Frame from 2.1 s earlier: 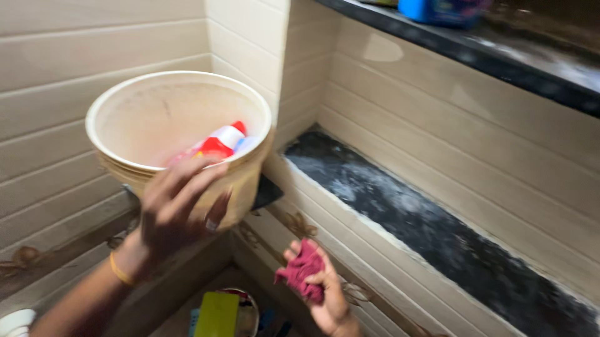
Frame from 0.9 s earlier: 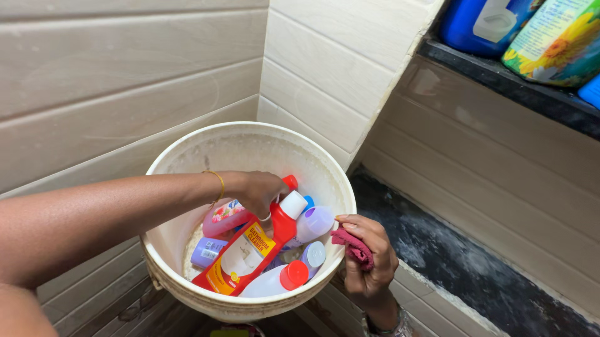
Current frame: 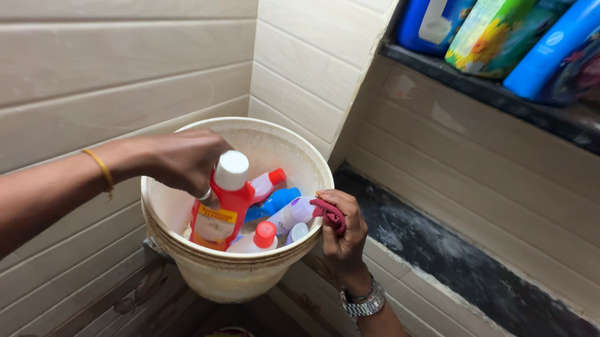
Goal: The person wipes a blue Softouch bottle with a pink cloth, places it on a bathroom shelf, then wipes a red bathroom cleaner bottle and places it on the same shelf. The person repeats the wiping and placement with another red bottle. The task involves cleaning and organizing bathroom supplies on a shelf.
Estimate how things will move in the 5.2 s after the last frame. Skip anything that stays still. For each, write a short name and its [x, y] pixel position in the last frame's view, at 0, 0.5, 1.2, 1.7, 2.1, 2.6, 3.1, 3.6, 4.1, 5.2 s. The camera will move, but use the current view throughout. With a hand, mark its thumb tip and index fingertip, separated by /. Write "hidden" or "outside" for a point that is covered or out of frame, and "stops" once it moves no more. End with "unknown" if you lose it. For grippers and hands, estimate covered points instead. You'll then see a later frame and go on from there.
red bathroom cleaner bottle with white cap: [219, 212] [240, 82] outside outside outside [401, 324] outside outside outside outside
dark pink cloth: [330, 214] [337, 215] outside outside outside hidden hidden hidden outside outside
left hand: [214, 207]/[233, 180] [243, 40]/outside [527, 281]/[496, 236] outside/[464, 308] outside/[470, 336] [391, 326]/[400, 278] outside/[458, 311] [515, 321]/[520, 315] outside/[489, 306] outside
right hand: [324, 212]/[328, 197] [333, 215]/[336, 198] outside/[504, 327] outside outside outside outside/[411, 314] outside/[473, 333] outside outside

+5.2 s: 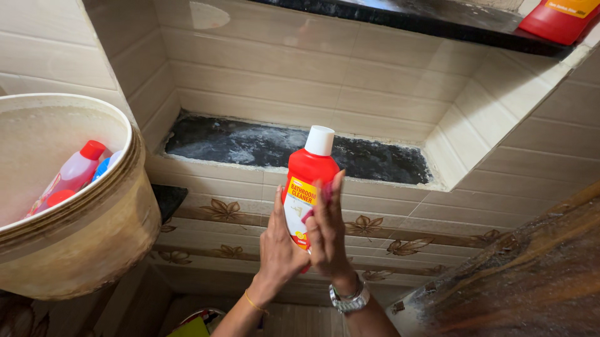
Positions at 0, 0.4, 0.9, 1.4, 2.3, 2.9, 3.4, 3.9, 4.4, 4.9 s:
red bathroom cleaner bottle with white cap: [306, 195] [309, 187] [311, 198] [305, 225] [306, 222] [307, 228] [305, 222] [305, 227] [305, 223] [296, 241]
dark pink cloth: [319, 204] [338, 180] [336, 189] [338, 190] [342, 192] [346, 196] [338, 196] [339, 197] [338, 198] [328, 227]
left hand: [316, 231]/[273, 188] [323, 234]/[274, 184] [324, 237]/[294, 189] [288, 261]/[319, 238] [307, 261]/[286, 213] [310, 267]/[296, 214] [310, 258]/[292, 212] [311, 267]/[299, 216] [305, 263]/[291, 215] [277, 274]/[315, 270]
right hand: [313, 215]/[325, 179] [319, 184]/[351, 143] [325, 196]/[305, 159] [338, 193]/[302, 159] [334, 199]/[306, 176] [345, 188]/[313, 178] [317, 189]/[307, 179] [336, 190]/[312, 179] [325, 184]/[309, 182] [338, 210]/[286, 203]

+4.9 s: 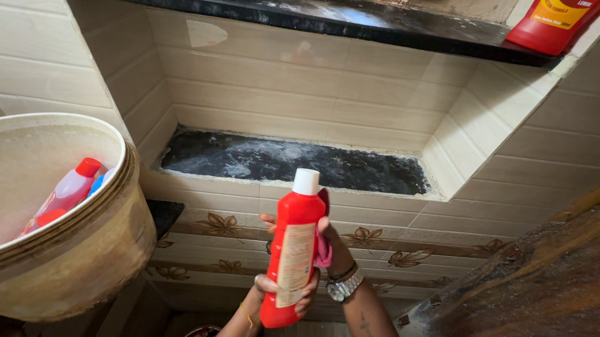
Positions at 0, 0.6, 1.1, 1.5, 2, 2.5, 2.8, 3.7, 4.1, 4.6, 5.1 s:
red bathroom cleaner bottle with white cap: [292, 251] [301, 239] [299, 231] [305, 236] [284, 241] [294, 262] [301, 263] [277, 231] [290, 258] [298, 276] [289, 249]
dark pink cloth: [323, 236] [334, 241] [318, 223] [347, 184] [295, 210] [317, 195] [307, 197] [295, 207] [311, 199] [320, 205] [312, 199]
left hand: [273, 285]/[312, 280] [282, 261]/[314, 253] [306, 277]/[293, 224] [305, 277]/[287, 225] [301, 282]/[282, 238] [304, 307]/[302, 249] [308, 313]/[316, 265] [293, 261]/[267, 219] [298, 291]/[296, 235] [284, 310]/[321, 288] [298, 269]/[295, 245]
right hand: [332, 219]/[282, 213] [333, 206]/[287, 188] [320, 205]/[304, 197] [364, 175]/[349, 154] [276, 238]/[290, 182] [303, 227]/[297, 204] [323, 224]/[288, 208] [278, 224]/[286, 180] [303, 223]/[295, 202] [326, 236]/[305, 218] [286, 212]/[292, 196]

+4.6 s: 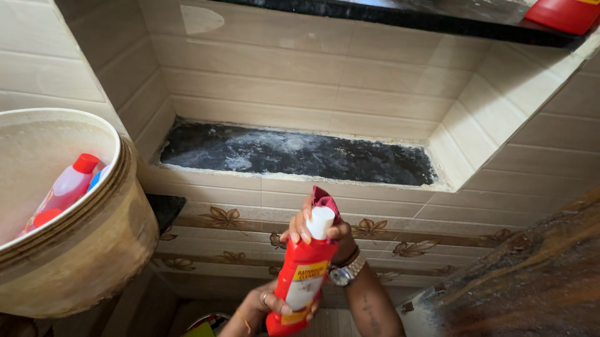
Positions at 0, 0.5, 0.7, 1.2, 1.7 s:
red bathroom cleaner bottle with white cap: [302, 273] [292, 245] [290, 238] [293, 259] [299, 260]
dark pink cloth: [324, 201] [317, 195] [319, 204] [309, 209] [339, 203]
left hand: [288, 309]/[326, 286] [302, 266]/[299, 241] [305, 254]/[268, 228] [309, 282]/[288, 224] [306, 284]/[293, 229]
right hand: [331, 233]/[309, 215] [289, 209]/[296, 192] [288, 209]/[297, 198] [290, 232]/[286, 207] [354, 205]/[348, 161]

